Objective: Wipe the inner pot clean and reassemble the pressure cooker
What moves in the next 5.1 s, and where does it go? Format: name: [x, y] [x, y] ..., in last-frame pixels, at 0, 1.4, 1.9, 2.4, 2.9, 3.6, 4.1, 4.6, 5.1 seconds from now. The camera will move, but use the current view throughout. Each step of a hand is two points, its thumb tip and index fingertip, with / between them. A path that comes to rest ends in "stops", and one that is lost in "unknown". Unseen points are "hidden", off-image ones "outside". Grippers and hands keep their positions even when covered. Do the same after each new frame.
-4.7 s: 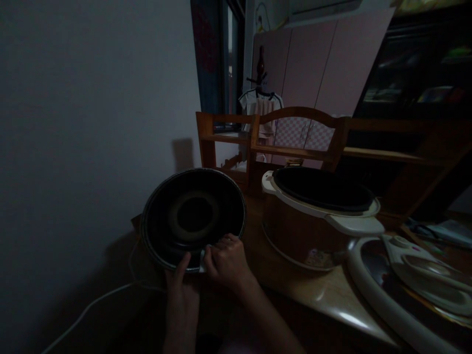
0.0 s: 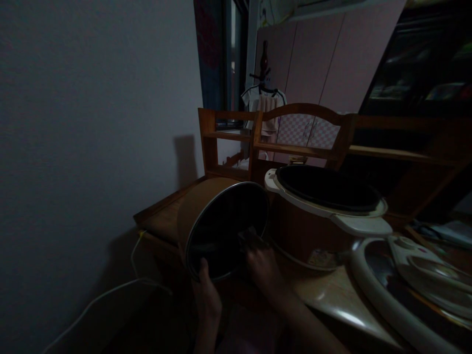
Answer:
white paper wipe: [249, 237] [237, 248] [212, 266] [229, 253] [214, 264] [223, 258] [226, 256] [224, 259] [222, 259]
left hand: [202, 260]/[200, 248] [197, 256]/[195, 247] [199, 256]/[209, 253] [197, 256]/[197, 248] [196, 256]/[201, 250] [197, 257]/[198, 249] stops
right hand: [250, 251]/[238, 237] [245, 259]/[230, 252] [218, 278]/[201, 269] [232, 269]/[221, 253] [228, 276]/[211, 269] [229, 262]/[223, 263] [227, 266]/[219, 263] [235, 265]/[222, 261] [232, 263]/[224, 264]

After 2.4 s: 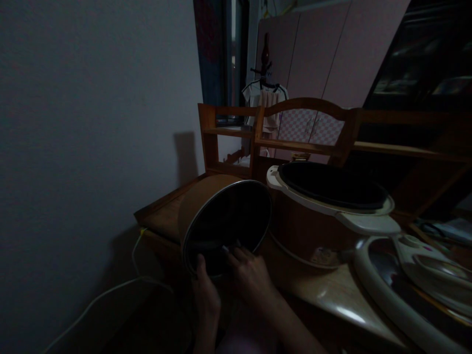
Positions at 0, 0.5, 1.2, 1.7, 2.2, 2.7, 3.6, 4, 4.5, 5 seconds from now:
white paper wipe: [230, 251] [216, 262] [225, 256] stops
right hand: [234, 267]/[223, 250] [229, 274]/[212, 267] [231, 260]/[225, 261] [228, 263]/[220, 261] [236, 263]/[223, 258] [233, 261]/[225, 262] [234, 260]/[223, 259] [233, 262]/[227, 263] [234, 262]/[223, 259] [235, 262]/[230, 266]

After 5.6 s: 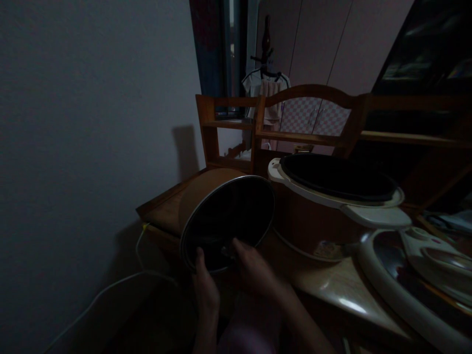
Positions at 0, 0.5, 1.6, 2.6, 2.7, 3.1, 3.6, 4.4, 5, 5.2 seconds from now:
white paper wipe: [228, 251] [224, 250] [223, 248] [223, 249] [223, 249] [225, 260] [227, 261] [222, 252] [223, 256] [225, 263]
right hand: [237, 265]/[226, 247] [232, 264]/[220, 237] [229, 259]/[225, 253] [226, 262]/[224, 253] [226, 262]/[227, 257] [227, 262]/[233, 268] [230, 257]/[226, 245] [229, 265]/[220, 258] [229, 263]/[217, 255] [232, 262]/[215, 252]

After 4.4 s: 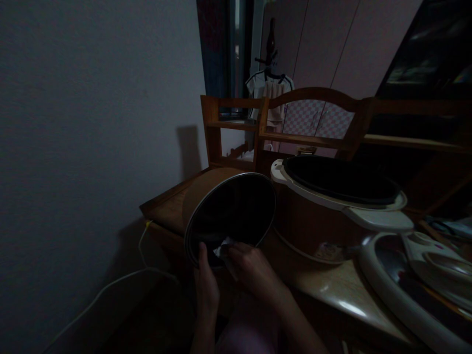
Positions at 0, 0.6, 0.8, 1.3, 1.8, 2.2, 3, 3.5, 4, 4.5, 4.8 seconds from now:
white paper wipe: [223, 251] [224, 255] [226, 262] [225, 262] [225, 263] [225, 263] [220, 251] [223, 255] [222, 251] [215, 253] [225, 253]
right hand: [230, 264]/[221, 257] [230, 262]/[218, 254] [233, 261]/[216, 250] [231, 264]/[219, 247] [233, 263]/[219, 246] [232, 263]/[219, 246] [229, 261]/[218, 253] [229, 262]/[216, 252] [230, 264]/[218, 250] [222, 258]/[215, 249] [232, 265]/[222, 252]

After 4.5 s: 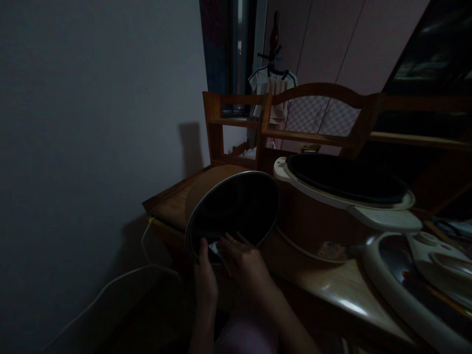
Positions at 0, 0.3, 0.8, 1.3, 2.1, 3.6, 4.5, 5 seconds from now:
white paper wipe: [217, 250] [226, 251] [214, 253] [215, 253] [218, 254] [245, 200] hidden hidden
right hand: [224, 255]/[217, 246] [234, 262]/[224, 249] [218, 253]/[207, 244] unknown

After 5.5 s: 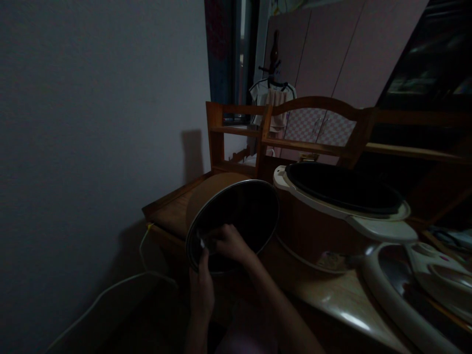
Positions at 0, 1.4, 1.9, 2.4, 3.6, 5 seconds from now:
white paper wipe: [204, 241] hidden hidden hidden hidden [241, 232]
right hand: [214, 242]/[204, 240] [216, 211]/[212, 198] [235, 205]/[229, 185] [248, 213]/[239, 190] [232, 215]/[219, 195] [251, 222]/[243, 224]

